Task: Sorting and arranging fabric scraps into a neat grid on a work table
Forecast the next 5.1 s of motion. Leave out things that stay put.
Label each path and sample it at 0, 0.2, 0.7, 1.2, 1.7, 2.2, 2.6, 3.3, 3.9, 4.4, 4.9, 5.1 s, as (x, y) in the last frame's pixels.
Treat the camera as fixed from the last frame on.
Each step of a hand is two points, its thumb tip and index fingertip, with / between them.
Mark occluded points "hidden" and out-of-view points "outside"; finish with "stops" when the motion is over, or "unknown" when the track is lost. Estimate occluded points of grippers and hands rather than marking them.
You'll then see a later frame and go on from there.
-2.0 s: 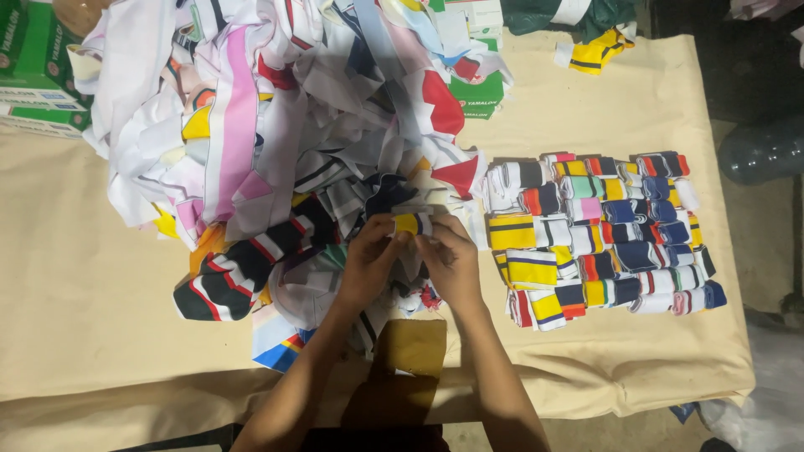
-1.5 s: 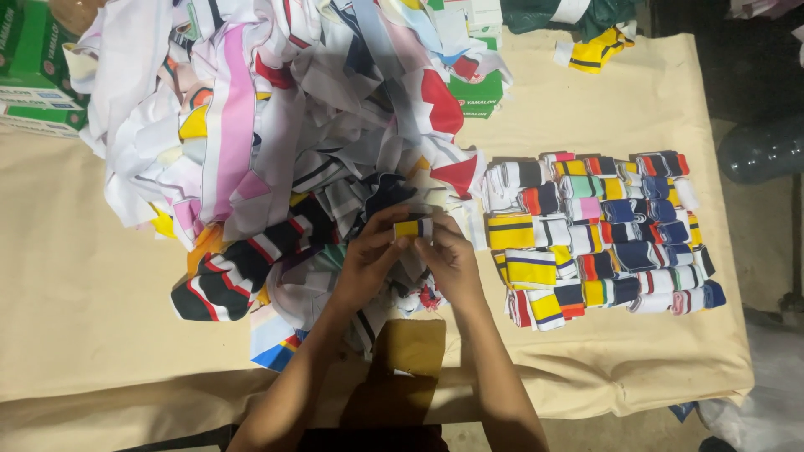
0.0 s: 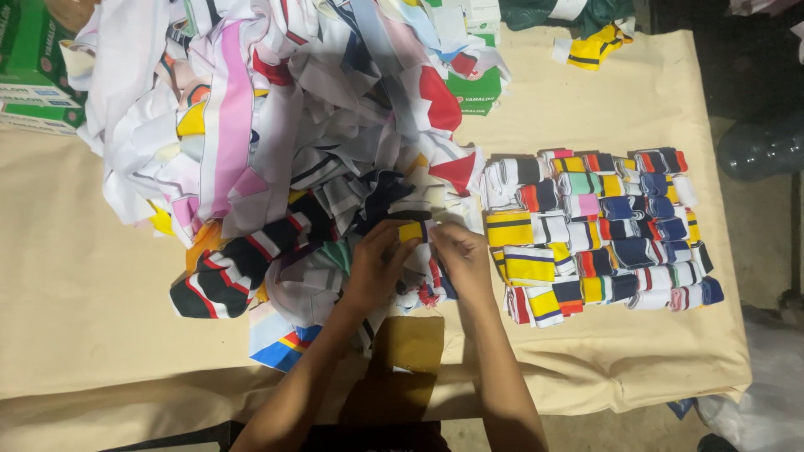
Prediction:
yellow, navy and white fabric strip: (415, 231) (409, 231) (410, 227) (405, 226) (408, 232) (395, 217) (418, 232) (431, 223) (428, 234) (359, 210) (350, 211) (344, 209)
left hand: (419, 242)/(413, 248) (406, 230)/(411, 243) (409, 238)/(414, 236) (409, 233)/(413, 224) (383, 221)/(403, 237) (377, 221)/(387, 205) (410, 250)/(414, 223) (421, 270)/(416, 214) (382, 229)/(396, 211) (303, 176)/(323, 160) (287, 167)/(329, 159) (278, 168)/(319, 156)
right hand: (429, 224)/(424, 242) (423, 233)/(425, 251) (421, 234)/(423, 245) (422, 227)/(419, 229) (450, 222)/(448, 216) (430, 233)/(435, 249) (436, 225)/(432, 222) (437, 222)/(459, 188) (532, 246)/(511, 192) (437, 228)/(436, 219) (434, 237)/(448, 258) (383, 263)/(402, 246)

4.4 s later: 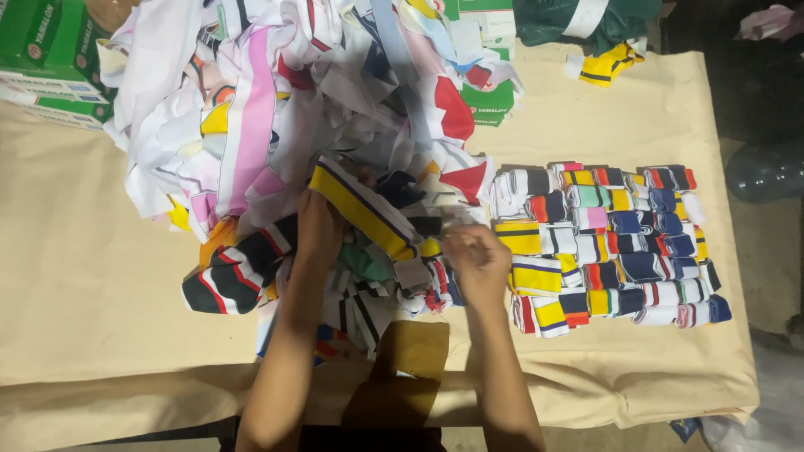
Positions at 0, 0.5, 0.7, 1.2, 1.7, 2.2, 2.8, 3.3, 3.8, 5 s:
yellow, navy and white fabric strip: (371, 213) (363, 214) (356, 211) (369, 214) (358, 214) (361, 220) (403, 233) (360, 210) (424, 260) (442, 248)
left hand: (317, 178)/(337, 164) (303, 168)/(343, 163) (294, 170)/(334, 160) (286, 170)/(322, 152) (286, 169)/(314, 151) (304, 170)/(320, 156) (385, 209)/(413, 231) (306, 113)/(341, 114) (422, 265)/(446, 241) (399, 258)/(409, 281)
right hand: (447, 234)/(446, 225) (443, 243)/(456, 264) (392, 266)/(412, 251) (452, 234)/(439, 242) (423, 257)/(431, 262) (424, 260)/(436, 258) (400, 262)/(411, 274) (394, 280)/(384, 294) (440, 233)/(418, 270) (462, 252)/(455, 262)

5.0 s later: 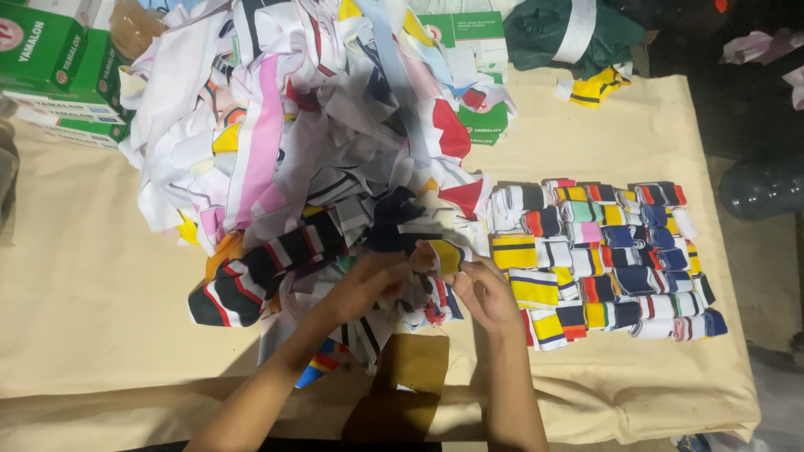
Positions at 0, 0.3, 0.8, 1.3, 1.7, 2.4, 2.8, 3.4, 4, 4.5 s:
yellow, navy and white fabric strip: (443, 257) (407, 274) (391, 265) (388, 272) (401, 268) (416, 277) (415, 280) (413, 267) (425, 261) (415, 260)
left hand: (403, 267)/(412, 290) (394, 249)/(417, 271) (394, 232)/(415, 236) (393, 223)/(400, 238) (393, 248)/(418, 246) (396, 277)/(421, 241) (400, 260)/(412, 236) (406, 260)/(413, 248) (410, 266)/(410, 251) (400, 267)/(401, 255)
right hand: (462, 260)/(456, 270) (416, 294)/(397, 274) (410, 291)/(399, 291) (404, 295)/(407, 309) (415, 278)/(397, 274) (435, 247)/(426, 281) (416, 278)/(425, 298) (419, 265)/(422, 266) (429, 256)/(436, 244) (417, 261)/(424, 245)

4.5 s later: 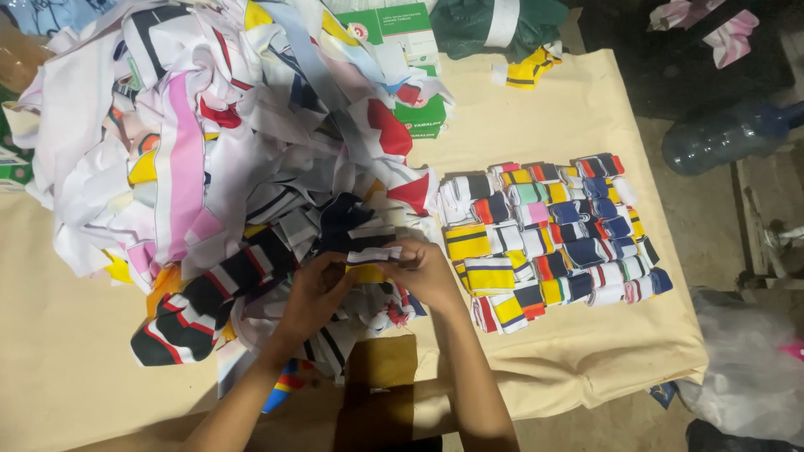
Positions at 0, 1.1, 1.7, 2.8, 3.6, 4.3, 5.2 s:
yellow, navy and white fabric strip: (371, 264) (432, 235) (468, 218) (476, 243) (472, 247) stops
left hand: (356, 272)/(356, 260) (418, 241)/(412, 234) (468, 224)/(458, 220) (476, 251)/(461, 241) (480, 249)/(464, 239) (484, 244)/(463, 246) (484, 252)/(463, 252)
right hand: (371, 265)/(378, 247) (446, 237)/(449, 231) (481, 208)/(486, 205) (487, 242)/(490, 237) stops

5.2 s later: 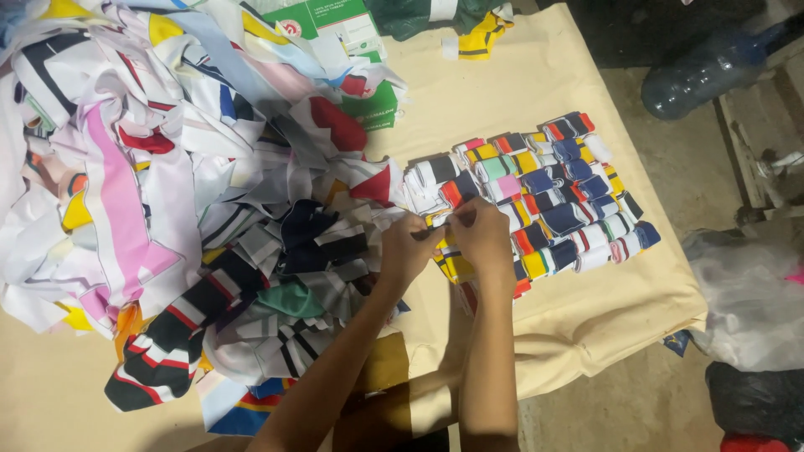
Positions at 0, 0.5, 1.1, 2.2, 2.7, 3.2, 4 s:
white fabric strip with black stripe: (345, 249) hidden hidden (325, 256) (325, 258) (348, 252) hidden
left hand: (449, 232)/(430, 236) (368, 235)/(372, 225) (266, 260)/(264, 267) (294, 290)/(286, 254) (279, 264)/(281, 254) (304, 267)/(307, 265) (321, 287)/(309, 254)
right hand: (452, 218)/(454, 215) (375, 215)/(374, 207) (313, 245)/(323, 247) (336, 253)/(334, 251) (326, 276)/(324, 265) (357, 235)/(341, 234) (319, 277)/(316, 266)

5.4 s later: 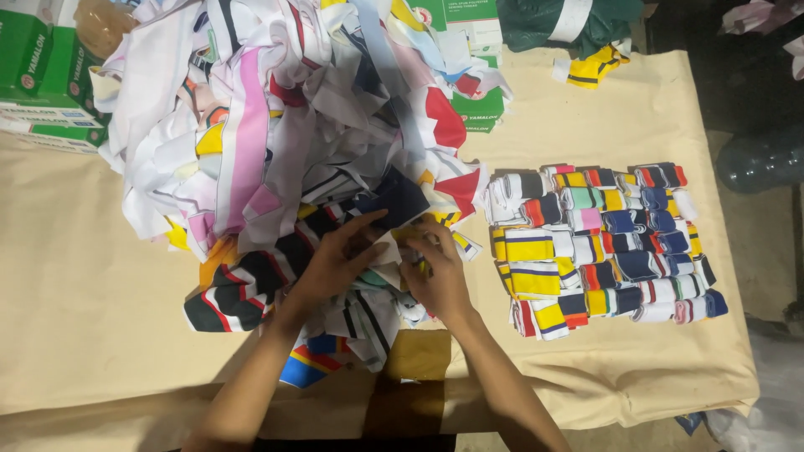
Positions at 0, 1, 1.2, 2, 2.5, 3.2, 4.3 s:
yellow, navy and white fabric strip: (402, 255) (394, 268) (390, 266) (387, 235) (349, 220) (379, 290) (397, 301)
left hand: (382, 250)/(385, 214) (383, 259)/(387, 271) (390, 259)/(388, 275) (374, 238)/(392, 250) (339, 216)/(349, 199) (396, 276)/(395, 305) (397, 272)/(401, 312)
right hand: (402, 256)/(402, 239) (385, 281)/(394, 258) (388, 274)/(390, 261) (399, 255)/(413, 219) (394, 271)/(392, 262) (398, 292)/(399, 294) (421, 311)/(389, 270)

